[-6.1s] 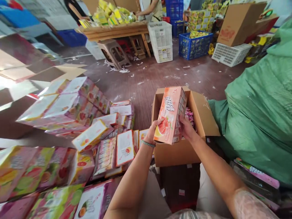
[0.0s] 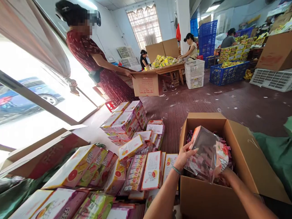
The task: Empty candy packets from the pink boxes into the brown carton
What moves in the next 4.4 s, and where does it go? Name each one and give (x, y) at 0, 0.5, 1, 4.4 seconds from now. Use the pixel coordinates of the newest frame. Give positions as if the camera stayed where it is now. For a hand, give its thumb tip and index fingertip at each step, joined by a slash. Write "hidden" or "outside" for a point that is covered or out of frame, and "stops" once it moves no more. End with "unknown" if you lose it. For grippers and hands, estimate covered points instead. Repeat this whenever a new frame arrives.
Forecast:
peach-pink candy box: (206, 155) (209, 154) (200, 140) hidden
pink and yellow candy box: (170, 165) (170, 165) (170, 165) (205, 166)
left hand: (200, 152)/(199, 142) (198, 148)/(197, 138) (191, 145)/(188, 135) (198, 168)/(199, 154)

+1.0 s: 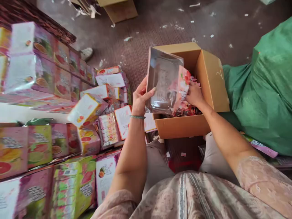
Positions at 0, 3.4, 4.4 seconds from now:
pink and yellow candy box: (150, 122) (175, 107) (174, 88)
left hand: (154, 89)/(149, 77) (165, 112)/(166, 98) (167, 99)/(168, 85)
right hand: (182, 94)/(183, 90) (181, 107)/(179, 108) (184, 82)/(183, 79)

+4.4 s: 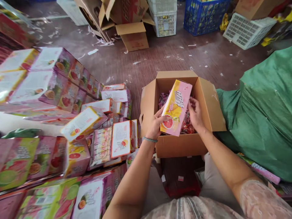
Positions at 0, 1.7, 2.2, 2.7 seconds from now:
pink and yellow candy box: (176, 108) (182, 140) (175, 116) (175, 110)
right hand: (186, 104)/(185, 101) (190, 117)/(196, 123) (186, 101)/(187, 103) (200, 101)/(198, 103)

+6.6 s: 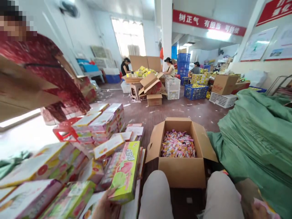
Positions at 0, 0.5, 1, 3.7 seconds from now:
green and pink candy box: (125, 172) (143, 137) (141, 137) (159, 125)
open brown carton: (180, 152) (178, 155) (181, 157) (156, 138)
left hand: (117, 191)/(116, 187) (133, 152)/(139, 143) (135, 141)/(141, 140) (151, 134)/(157, 130)

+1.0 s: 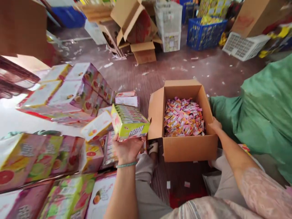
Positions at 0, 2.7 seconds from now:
green and pink candy box: (129, 122) (155, 100)
open brown carton: (183, 122) (154, 120)
left hand: (118, 131)/(131, 125) (144, 115)/(153, 106)
right hand: (208, 123)/(212, 117) (162, 160)/(164, 158)

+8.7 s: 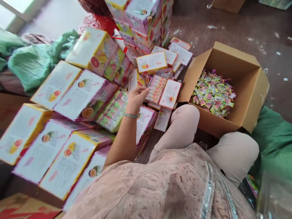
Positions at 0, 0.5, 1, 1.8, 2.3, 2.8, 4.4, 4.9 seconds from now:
green and pink candy box: (162, 119) (162, 119) (164, 115) (163, 121) (159, 121) (210, 92) (224, 99) (211, 107)
left hand: (150, 87)/(147, 90) (157, 97)/(155, 99) (166, 115)/(164, 119) (169, 124)/(164, 119) (157, 126)/(162, 121) (210, 97)/(214, 88) (217, 98)/(217, 92) (211, 103)/(210, 100)

